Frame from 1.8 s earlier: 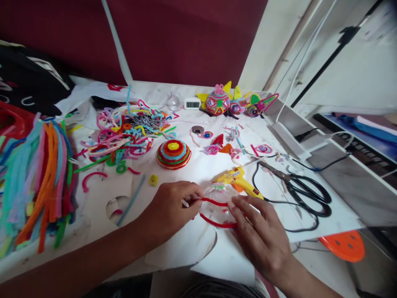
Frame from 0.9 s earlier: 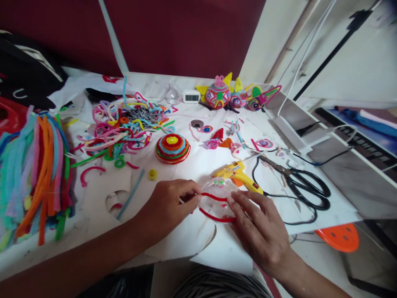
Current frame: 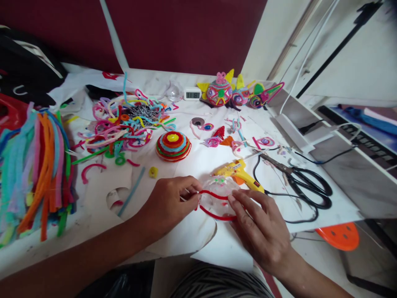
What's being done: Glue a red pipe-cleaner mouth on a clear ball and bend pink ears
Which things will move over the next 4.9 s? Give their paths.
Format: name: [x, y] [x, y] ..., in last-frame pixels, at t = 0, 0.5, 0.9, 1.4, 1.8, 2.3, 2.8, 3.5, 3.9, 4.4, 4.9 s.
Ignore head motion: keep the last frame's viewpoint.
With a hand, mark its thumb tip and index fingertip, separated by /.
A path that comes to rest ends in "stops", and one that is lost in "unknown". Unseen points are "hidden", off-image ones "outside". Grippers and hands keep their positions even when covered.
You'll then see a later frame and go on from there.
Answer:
clear plastic ball: [218, 198] [218, 198] [217, 198] [217, 199] [218, 199] [218, 200] [219, 198] [228, 196] [231, 195] [237, 193] [237, 191]
red pipe cleaner: [219, 197] [220, 198] [219, 198] [219, 198] [219, 199] [219, 199] [220, 197] [230, 191] [234, 190] [239, 188] [240, 186]
left hand: [199, 197]/[202, 196] [199, 197]/[201, 197] [199, 197]/[203, 196] [200, 195]/[203, 197] [199, 195]/[203, 197] [200, 198]/[203, 196] [200, 198]/[203, 198] [207, 209]/[214, 197] [207, 204]/[217, 195] [210, 201]/[225, 193] [211, 201]/[228, 191]
right hand: [236, 217]/[231, 200] [238, 218]/[231, 199] [237, 219]/[230, 201] [236, 219]/[230, 201] [237, 220]/[231, 201] [236, 220]/[232, 203] [235, 218]/[234, 200] [240, 214]/[245, 195] [245, 214]/[250, 195] [249, 213]/[254, 191] [249, 211]/[253, 189]

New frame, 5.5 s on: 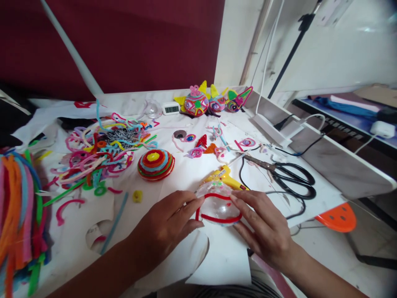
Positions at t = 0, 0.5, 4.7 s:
left hand: [196, 219]/[206, 205] [197, 219]/[197, 202] [192, 226]/[197, 206]
right hand: [235, 220]/[232, 199] [231, 219]/[228, 199] [234, 214]/[222, 194]

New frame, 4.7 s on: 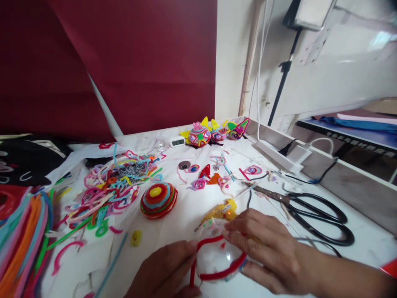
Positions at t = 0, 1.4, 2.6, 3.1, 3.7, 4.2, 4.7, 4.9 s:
clear plastic ball: [218, 251] [219, 249] [219, 244] [220, 242] [216, 246] [210, 231] [190, 191] [190, 189]
red pipe cleaner: [215, 239] [216, 237] [214, 235] [215, 229] [215, 229] [214, 221] [197, 188] [195, 188]
left hand: [191, 283]/[196, 253] outside/[198, 261] [191, 296]/[185, 251] outside/[246, 295] [210, 246]/[210, 233] [211, 239]/[209, 225] [196, 201]/[197, 199] [197, 200]/[198, 199]
right hand: [239, 269]/[224, 238] [238, 269]/[224, 235] [238, 264]/[224, 234] [236, 258]/[225, 228] [236, 263]/[226, 231] [232, 254]/[228, 226] [210, 218]/[208, 193] [208, 214]/[205, 192]

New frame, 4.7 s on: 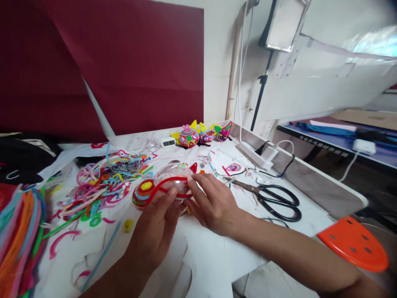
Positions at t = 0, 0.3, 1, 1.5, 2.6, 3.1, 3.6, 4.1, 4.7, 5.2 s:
clear plastic ball: [173, 180] [174, 180] [178, 180] [179, 184] [182, 183] [183, 186] [180, 194] [183, 197] [186, 199] [187, 202]
red pipe cleaner: [179, 178] [178, 179] [179, 181] [179, 187] [186, 183] [176, 186] [174, 190] [177, 190] stops
left hand: [178, 188]/[179, 186] [179, 187]/[180, 187] [185, 187]/[185, 188] [180, 184]/[179, 191] [172, 179]/[173, 177] [187, 188]/[186, 197] [190, 200]/[179, 209] [194, 198]/[187, 205] [193, 195]/[188, 197] [193, 197]/[186, 202]
right hand: [189, 200]/[187, 181] [189, 200]/[186, 181] [192, 201]/[186, 184] [190, 206]/[183, 190] [200, 184]/[199, 186] [193, 187]/[191, 186] [180, 190]/[174, 194] [185, 190]/[179, 196] [188, 187]/[182, 189] [186, 187]/[184, 190]

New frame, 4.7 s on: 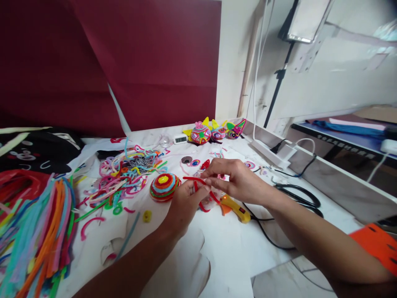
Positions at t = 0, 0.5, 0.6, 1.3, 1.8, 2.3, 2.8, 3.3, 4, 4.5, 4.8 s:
clear plastic ball: [205, 192] [206, 195] [206, 194] [205, 194] [205, 194] [205, 193] [200, 185] [196, 179] [195, 193] [193, 209] [191, 211]
red pipe cleaner: [200, 180] [197, 182] [197, 182] [196, 184] [197, 186] [197, 187] [203, 181] [198, 173] [195, 191] [193, 207] [190, 208]
left hand: [211, 188]/[207, 191] [212, 191]/[204, 195] [213, 190]/[205, 195] [212, 192]/[201, 198] [199, 181]/[198, 186] [201, 179]/[197, 185] [188, 174]/[191, 175] [180, 175]/[188, 172] [178, 192]/[184, 187] [176, 211]/[184, 208] [175, 214]/[184, 209]
right hand: [208, 180]/[203, 182] [205, 181]/[203, 183] [205, 181]/[203, 183] [204, 183]/[201, 189] [203, 183]/[199, 187] [202, 182]/[199, 187] [214, 186]/[208, 176] [200, 196]/[205, 176] [206, 210]/[202, 194] [210, 225]/[201, 211] [207, 226]/[199, 212]

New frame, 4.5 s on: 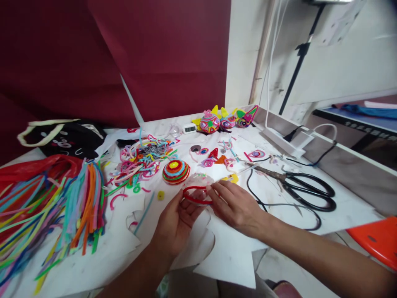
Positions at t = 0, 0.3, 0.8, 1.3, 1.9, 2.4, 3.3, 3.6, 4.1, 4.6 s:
red pipe cleaner: [199, 188] [197, 188] [194, 191] [189, 195] [198, 189] [203, 183] [203, 183] [202, 184] stops
left hand: [184, 191]/[191, 188] [183, 194]/[192, 190] [181, 197]/[187, 205] [178, 204]/[177, 194] [195, 191]/[199, 190] [192, 189]/[200, 189] [188, 191]/[203, 190] [187, 189]/[202, 191] [184, 190]/[202, 191] [183, 194]/[195, 192]
right hand: [214, 203]/[206, 191] [211, 204]/[204, 192] [207, 203]/[199, 192] [203, 203]/[195, 193] [210, 201]/[201, 190] [208, 200]/[205, 183] [209, 201]/[205, 179] [209, 201]/[204, 183] stops

